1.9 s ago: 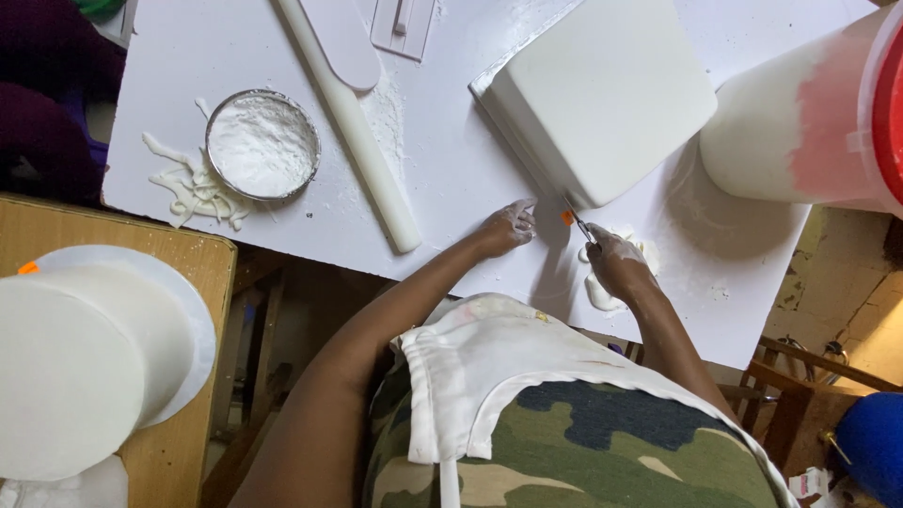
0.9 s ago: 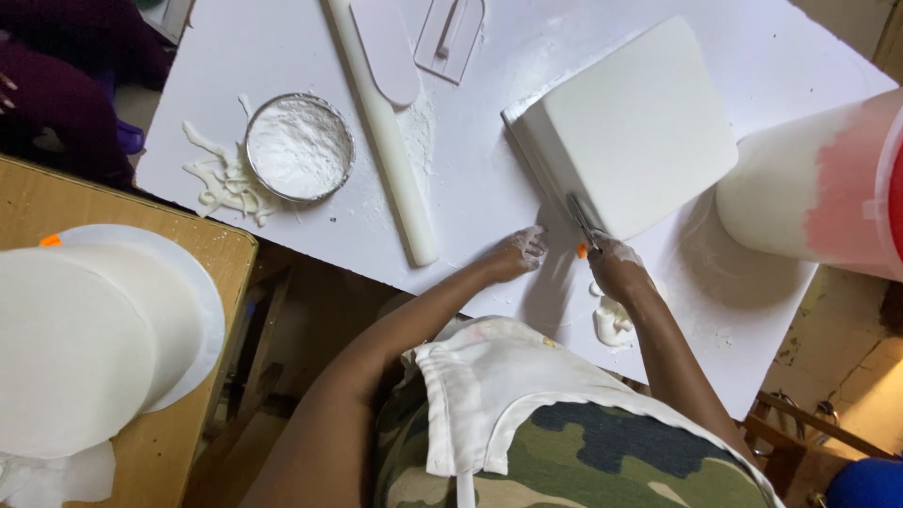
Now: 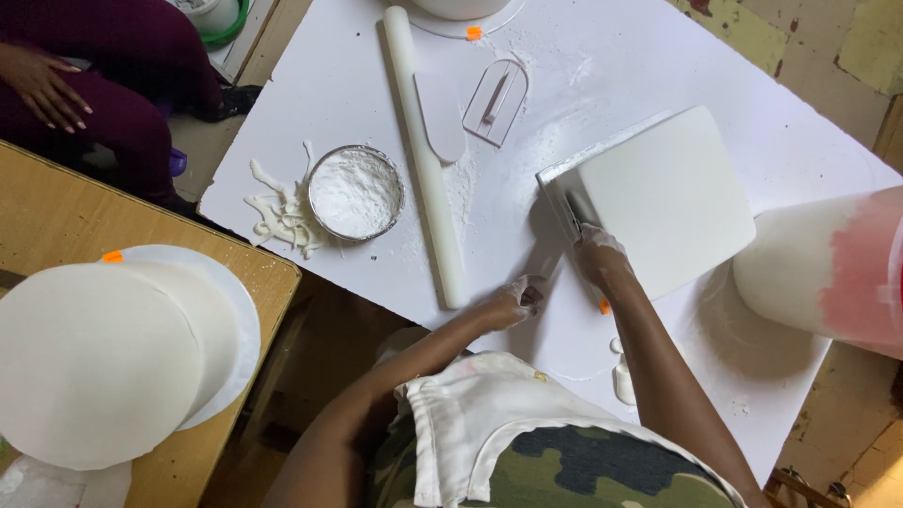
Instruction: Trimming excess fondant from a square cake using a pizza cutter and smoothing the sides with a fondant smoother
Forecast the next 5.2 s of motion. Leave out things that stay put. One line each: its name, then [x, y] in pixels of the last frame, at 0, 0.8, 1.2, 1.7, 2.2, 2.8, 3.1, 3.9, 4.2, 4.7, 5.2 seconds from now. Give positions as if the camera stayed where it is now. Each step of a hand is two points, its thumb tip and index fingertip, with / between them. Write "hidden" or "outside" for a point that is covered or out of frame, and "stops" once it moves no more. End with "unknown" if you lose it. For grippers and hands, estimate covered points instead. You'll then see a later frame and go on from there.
pizza cutter: [581, 220] [586, 323] [644, 378] [673, 390] [657, 356] [674, 358] [690, 375] [679, 429] [678, 370] [672, 379] [697, 406]
thin strip of white fondant: hidden [571, 240] [547, 224] [553, 338] [329, 276] [209, 228] outside outside [212, 246] hidden hidden
left hand: [536, 312]/[543, 283] [541, 243]/[542, 213] [551, 228]/[542, 222] [550, 337]/[547, 334] [321, 272]/[316, 256] [191, 232]/[180, 215] outside [101, 419]/[63, 411] [230, 255]/[215, 247] [496, 274]/[487, 255] [595, 314]/[589, 297]
right hand: [580, 239]/[581, 233] [589, 337]/[585, 318] [648, 403]/[646, 391] [674, 406]/[665, 393] [650, 370]/[645, 369] [667, 369]/[662, 373] [681, 363]/[678, 364] outside [609, 391]/[613, 405] [675, 397]/[668, 376] [700, 426]/[703, 412]

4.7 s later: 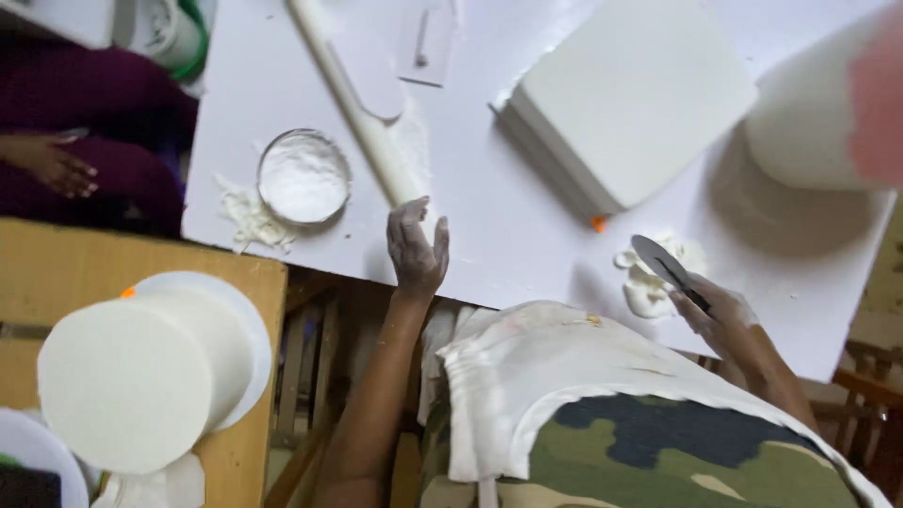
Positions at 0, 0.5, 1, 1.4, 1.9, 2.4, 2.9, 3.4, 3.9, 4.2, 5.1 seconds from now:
pizza cutter: [679, 279] [727, 303] [743, 280] [745, 269] stops
white rolling pin: [358, 113] [358, 113] [358, 113] [358, 113] [358, 113] [427, 141] [431, 125] stops
white fondant smoother: [370, 78] [370, 78] [370, 78] [370, 78] [382, 74] [449, 95] [469, 97] stops
clear fondant smoother with handle: [425, 42] [425, 42] [425, 42] [425, 42] [425, 42] [472, 32] [505, 17] stops
metal bowl of white powder: [303, 176] [303, 176] [303, 176] [303, 176] [303, 176] [303, 176] [303, 176] [350, 197] [365, 207] stops
left hand: [441, 219]/[425, 202] [586, 232]/[579, 216] [538, 239]/[539, 230] [488, 178]/[489, 166] [388, 81]/[328, 70] [455, 106]/[402, 79] [290, 68]/outside [301, 192]/[310, 173] [381, 98]/[340, 50] [350, 79]/[343, 45] [392, 82]/[415, 66]
right hand: [677, 297]/[671, 278] [715, 322]/[723, 306] [726, 291]/[750, 273] [704, 236]/[700, 214] [676, 252]/[659, 245] [653, 257]/[639, 250] [665, 256]/[653, 245] [640, 251]/[628, 243] [625, 266]/[614, 260] [628, 272]/[617, 263] [629, 264]/[618, 255]

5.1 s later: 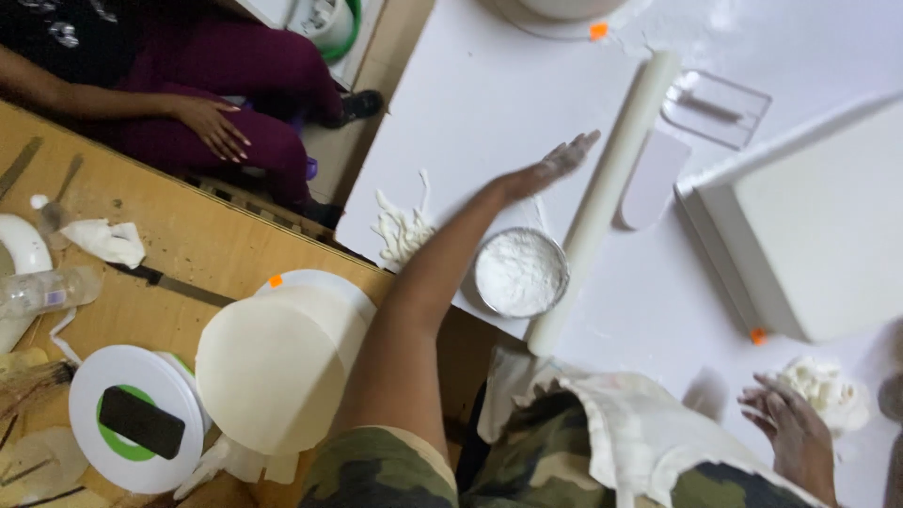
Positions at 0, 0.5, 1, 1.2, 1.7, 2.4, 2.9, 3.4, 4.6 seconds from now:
square white cake on its board: [807, 226] [807, 226] [805, 219] [809, 221] [827, 253] [598, 182] [471, 129] [459, 101] [451, 109]
left hand: [579, 159]/[598, 140] [664, 177]/[688, 151] [724, 141]/[688, 162] [731, 136]/[699, 164] [781, 152]/[734, 171] [439, 144]/[444, 143] [346, 122]/[338, 101] [306, 121]/[334, 127] [310, 138]/[326, 153]
right hand: [773, 397]/[758, 378] [788, 363]/[799, 356] [772, 355]/[766, 334] [788, 354]/[767, 337] [820, 362]/[822, 347] [676, 272]/[678, 267] [561, 184]/[559, 189] [527, 178]/[521, 187] [645, 290]/[636, 277]

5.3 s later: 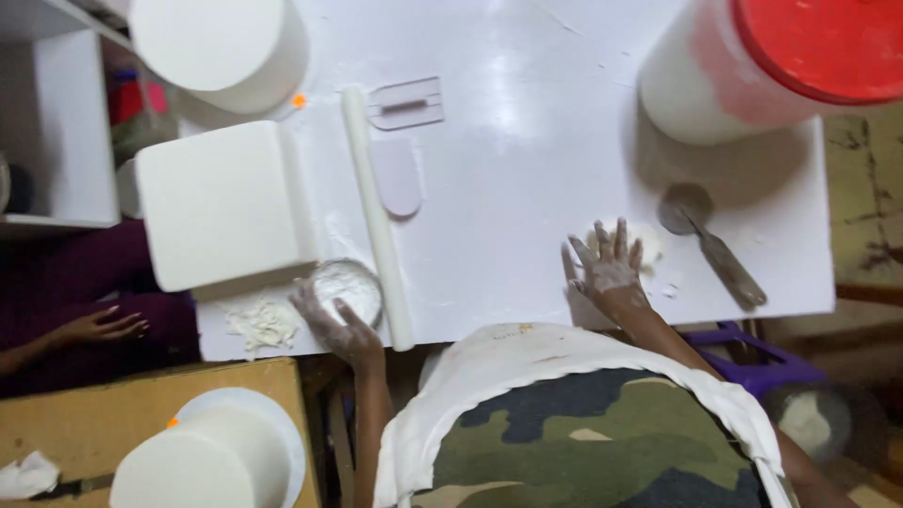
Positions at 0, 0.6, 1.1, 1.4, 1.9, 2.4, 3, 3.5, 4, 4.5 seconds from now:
large clump of white fondant trimmings: [625, 248] [611, 253] [608, 250] [614, 254] [602, 259] [579, 288] [554, 292] [589, 266] [606, 262] [604, 235]
left hand: [336, 304]/[304, 289] [477, 267]/[470, 244] [458, 302]/[451, 281] [462, 303]/[455, 283] [516, 285]/[514, 261] [562, 260]/[570, 248] [516, 262]/[534, 256] [254, 339]/[253, 310] [527, 308]/[522, 268] [563, 238]/[557, 237]
right hand: [575, 283]/[573, 241] [595, 279]/[606, 229] [601, 219]/[601, 218] [601, 222]/[597, 228] [599, 220]/[598, 215] [576, 253]/[571, 249] [555, 276]/[539, 258] [588, 276]/[573, 240] [615, 294]/[625, 231] [606, 229]/[610, 208]

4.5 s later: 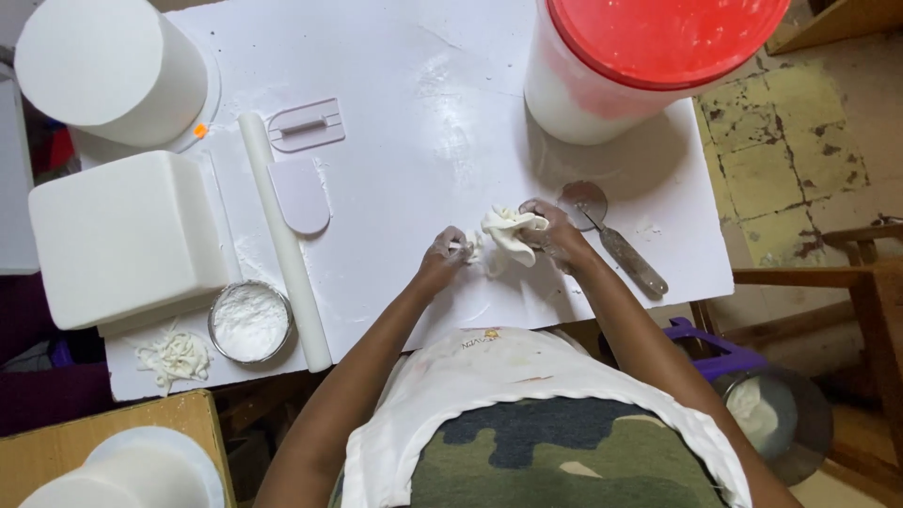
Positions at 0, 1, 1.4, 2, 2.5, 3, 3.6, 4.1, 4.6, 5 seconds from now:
large clump of white fondant trimmings: [504, 237] [375, 234] stops
left hand: [471, 243]/[467, 244] [373, 301]/[366, 288] [397, 334]/[370, 292] [205, 397]/[188, 398] [256, 295]/[246, 292] [250, 276]/[251, 269] [342, 311]/[272, 263] [328, 291]/[255, 250] [345, 256]/[287, 210] [394, 258]/[340, 194]
right hand: [509, 232]/[514, 212] [503, 256]/[496, 223] [517, 247]/[515, 224] [553, 246]/[551, 237] [549, 213]/[544, 203] [545, 209]/[542, 202] [587, 255]/[613, 211] [613, 246]/[627, 210] [578, 258]/[603, 214] [595, 280]/[624, 241]

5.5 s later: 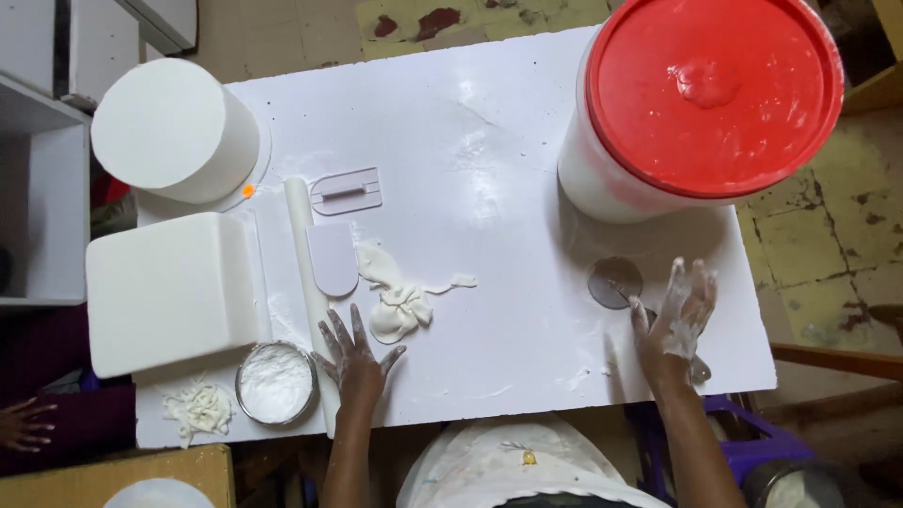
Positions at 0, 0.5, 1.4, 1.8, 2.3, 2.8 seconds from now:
red bucket lid: [713, 89] [713, 89] [713, 89] [689, 76] [707, 88] [698, 98]
left hand: [403, 348]/[354, 304] [429, 414]/[377, 390] [452, 348]/[408, 313] [437, 304]/[414, 278] [433, 301]/[410, 278] [430, 297]/[410, 276]
right hand: [636, 300]/[681, 263] [699, 212]/[705, 188] [780, 132]/[826, 94] [807, 116]/[840, 67] [837, 118]/[859, 84] [823, 127]/[856, 91]

